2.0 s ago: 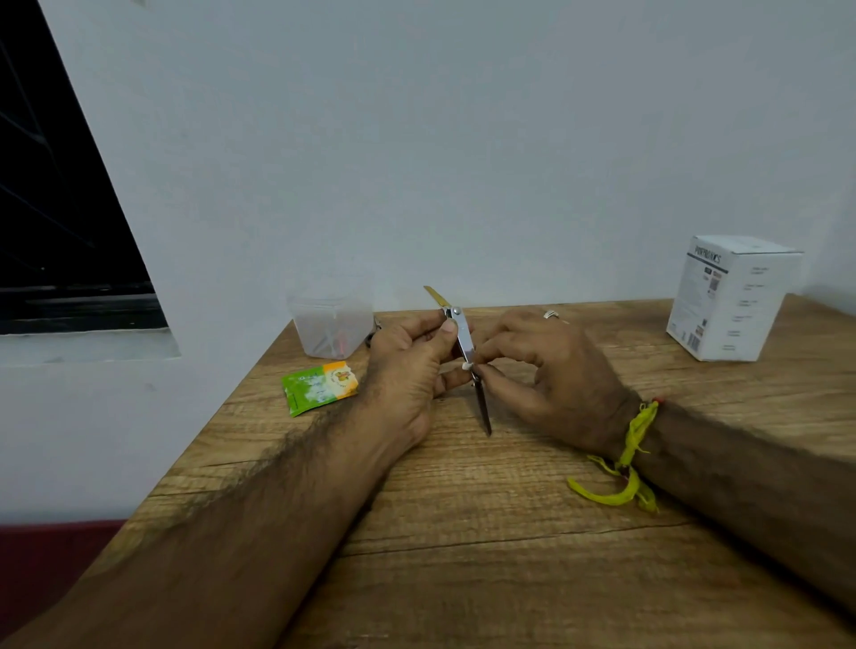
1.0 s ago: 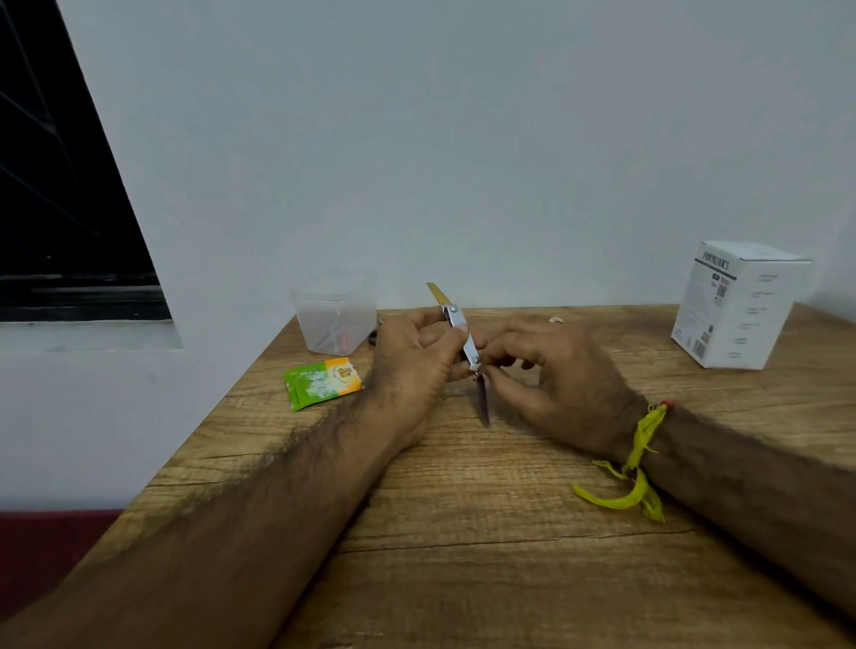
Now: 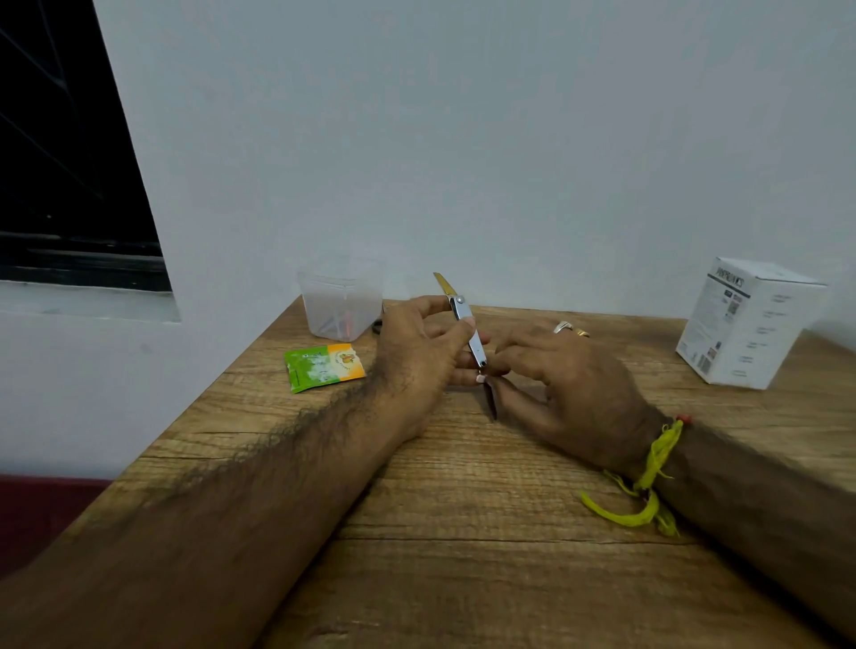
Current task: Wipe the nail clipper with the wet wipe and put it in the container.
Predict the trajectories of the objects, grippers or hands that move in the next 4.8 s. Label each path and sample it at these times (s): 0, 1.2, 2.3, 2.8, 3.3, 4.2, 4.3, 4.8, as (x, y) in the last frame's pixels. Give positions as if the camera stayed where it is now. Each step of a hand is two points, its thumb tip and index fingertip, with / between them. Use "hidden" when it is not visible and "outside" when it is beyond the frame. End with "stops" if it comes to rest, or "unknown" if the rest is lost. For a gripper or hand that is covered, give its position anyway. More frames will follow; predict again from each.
silver nail clipper: (472, 335) (466, 334) (447, 326) (447, 325) (449, 326) (501, 319) (505, 337) (518, 338)
small white wet wipe: (481, 379) (478, 393) (476, 396) (482, 404) (481, 384) (524, 308) (525, 309) (545, 312)
left hand: (468, 319)/(457, 304) (464, 323)/(454, 302) (444, 309)/(430, 288) (441, 308)/(429, 288) (444, 308)/(431, 288) (504, 331)/(504, 303) (509, 348)/(523, 313) (509, 310)/(502, 318)
right hand: (492, 377)/(484, 368) (488, 394)/(489, 392) (482, 395)/(483, 399) (486, 408)/(488, 410) (485, 387)/(483, 389) (523, 312)/(521, 316) (523, 313)/(523, 317) (541, 315)/(534, 319)

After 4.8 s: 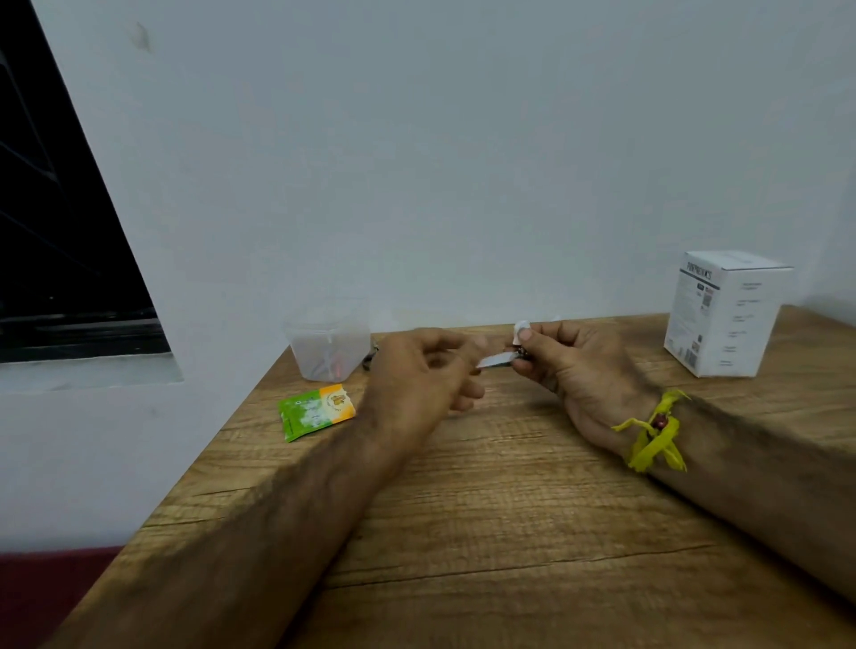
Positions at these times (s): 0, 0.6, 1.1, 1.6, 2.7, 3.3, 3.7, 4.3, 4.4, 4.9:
silver nail clipper: (498, 359) (502, 354) (488, 350) (479, 347) (496, 379) (485, 376) (481, 370) (468, 360) (461, 355) (464, 350)
small white wet wipe: (522, 329) (528, 324) (518, 326) (509, 323) (521, 314) (506, 300) (521, 292) (518, 312) (512, 318) (507, 338)
left hand: (482, 335)/(479, 341) (487, 375)/(480, 349) (471, 349)/(462, 341) (460, 345)/(446, 344) (493, 385)/(497, 381) (496, 390)/(502, 399) (482, 372)/(493, 382) (473, 367)/(471, 367) (468, 362)/(463, 360) (471, 358)/(466, 349)
right hand: (519, 333)/(513, 338) (525, 328)/(521, 334) (517, 327)/(508, 335) (508, 327)/(501, 332) (522, 317)/(519, 318) (508, 307)/(506, 304) (522, 301)/(519, 298) (524, 314)/(520, 312) (521, 316)/(518, 315) (506, 335)/(506, 340)

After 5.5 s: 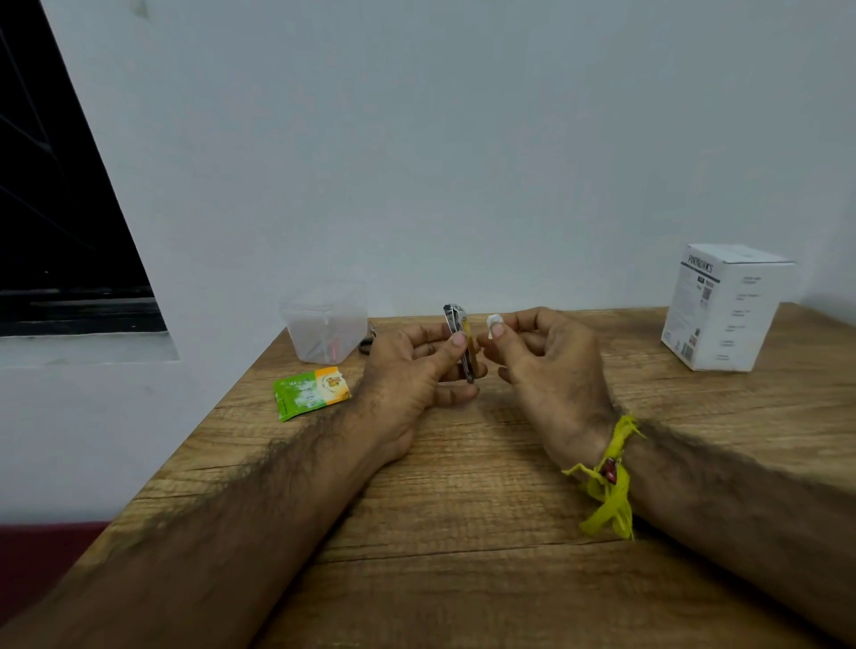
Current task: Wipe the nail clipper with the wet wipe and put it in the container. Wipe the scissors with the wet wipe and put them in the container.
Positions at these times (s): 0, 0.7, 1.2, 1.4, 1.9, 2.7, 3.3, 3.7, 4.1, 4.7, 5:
silver nail clipper: (460, 341) (438, 326) (335, 272) hidden hidden hidden hidden hidden hidden hidden hidden
small white wet wipe: (495, 322) (473, 310) (413, 300) (416, 299) (430, 294) (472, 282) (486, 282) (474, 289) (480, 310) (457, 318) (446, 324)
small black-handled scissors: (368, 343) (368, 343) (368, 343) (368, 343) (368, 343) (408, 346) (445, 350) (429, 345) (430, 350) (459, 358) (452, 366)
left hand: (464, 338)/(465, 333) (451, 338)/(441, 326) (340, 270)/(325, 266) (326, 280)/(305, 271) (367, 255)/(346, 250) (432, 362)/(394, 337) (471, 366)/(442, 354) (468, 364)/(440, 358) (474, 370)/(437, 367) (471, 381)/(465, 360) (475, 380)/(465, 359)
right hand: (495, 320)/(495, 328) (472, 301)/(474, 314) (416, 298)/(419, 308) (421, 298)/(423, 309) (432, 290)/(434, 301) (475, 280)/(474, 291) (491, 281)/(488, 289) (476, 287)/(476, 294) (485, 310)/(485, 315) (468, 319)/(469, 320) (458, 326)/(459, 326)

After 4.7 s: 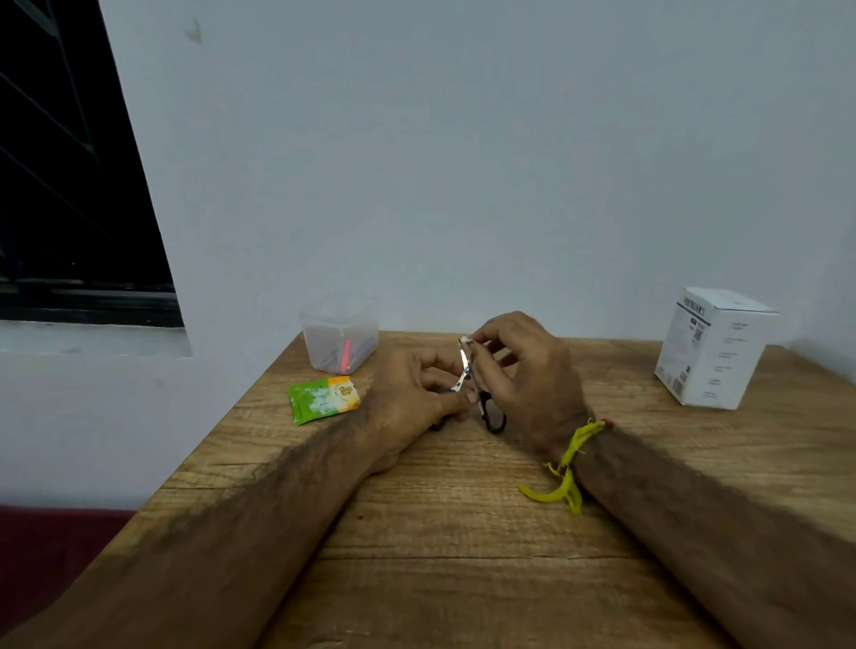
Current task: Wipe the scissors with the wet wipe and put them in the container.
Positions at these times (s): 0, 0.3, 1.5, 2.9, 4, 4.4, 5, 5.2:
small white wet wipe: (467, 341) (456, 346) (456, 359) (461, 343) (467, 377) (465, 384) (461, 392) (461, 394)
left hand: (476, 400)/(471, 380) (479, 400)/(472, 380) (480, 401)/(467, 381) (481, 402)/(464, 357) (475, 404)/(468, 370) (458, 365)/(466, 366) (458, 368)/(456, 364) (459, 370)/(454, 367)
right hand: (477, 342)/(478, 343) (467, 348)/(468, 348) (469, 354)/(471, 354) (473, 338)/(476, 342) (479, 375)/(479, 375) (477, 382)/(470, 373) (475, 390)/(464, 388) (474, 396)/(463, 393)

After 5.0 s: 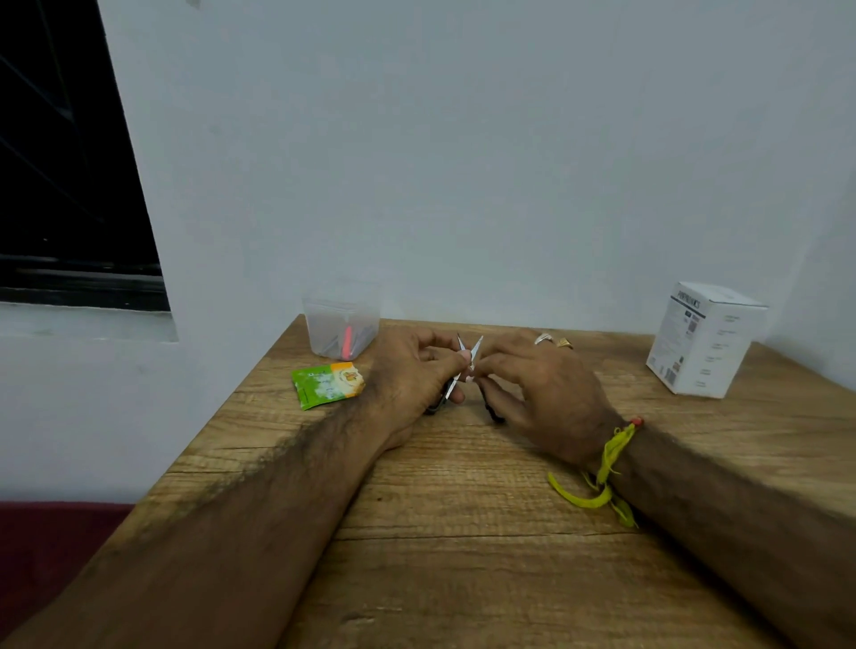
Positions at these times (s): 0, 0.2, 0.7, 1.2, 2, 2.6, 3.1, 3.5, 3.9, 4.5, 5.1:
small white wet wipe: (471, 377) (471, 380) (481, 388) (486, 402) (496, 418) (501, 407) (493, 376) (502, 392) (493, 390) (497, 411) hidden
small black-handled scissors: (468, 371) (469, 372) (471, 371) (470, 371) (469, 370) (469, 372) (472, 371) (471, 372) (470, 368) (476, 374) (487, 387)
left hand: (468, 354)/(465, 350) (468, 356)/(463, 353) (469, 355)/(463, 353) (469, 355)/(465, 352) (464, 355)/(457, 353) (466, 356)/(460, 354) (467, 356)/(462, 353) (467, 357)/(460, 353) (466, 352)/(458, 350) (471, 356)/(468, 356) (484, 367)/(480, 363)
right hand: (485, 376)/(473, 374) (485, 381)/(472, 378) (494, 386)/(495, 389) (494, 396)/(500, 403) (506, 418)/(503, 420) (508, 399)/(514, 401) (502, 379)/(499, 377) (510, 395)/(509, 398) (495, 388)/(500, 407) (501, 414)/(499, 424) (517, 404)/(501, 410)

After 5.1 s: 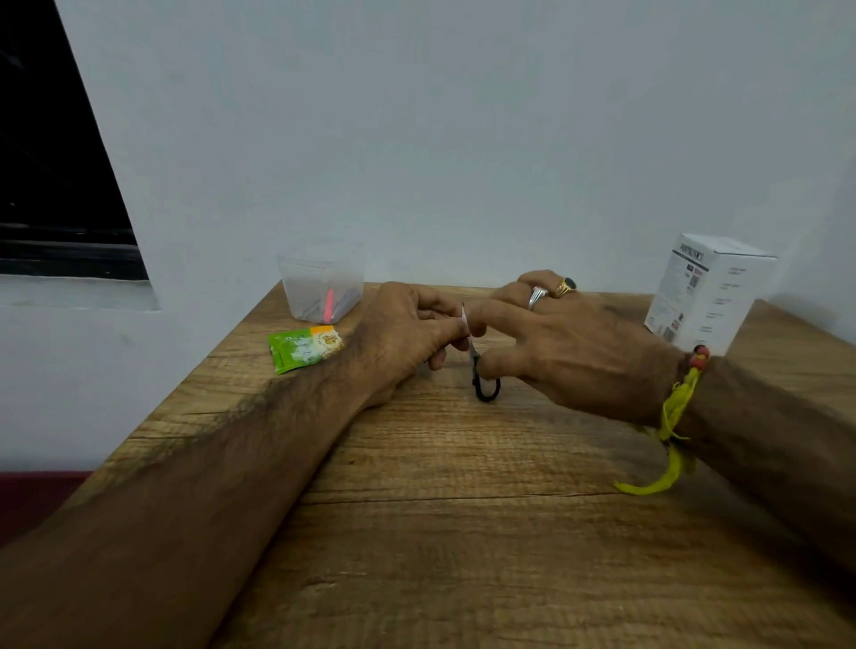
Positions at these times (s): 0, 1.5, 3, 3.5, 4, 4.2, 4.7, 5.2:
small white wet wipe: hidden (520, 291) (501, 296) (491, 302) (495, 297) (501, 292) (501, 297) (497, 303)
small black-handled scissors: (472, 348) (478, 312) (491, 340) stops
left hand: (468, 327)/(465, 324) (468, 289)/(462, 295) (492, 317)/(486, 320) (491, 322)/(492, 323) (496, 317)/(492, 322) stops
right hand: (503, 365)/(487, 372) (521, 290)/(520, 304) (511, 302)/(509, 308) (504, 303)/(502, 309) (507, 304)/(505, 300) (513, 293)/(512, 297) (512, 306)/(509, 306) (508, 307)/(505, 309)

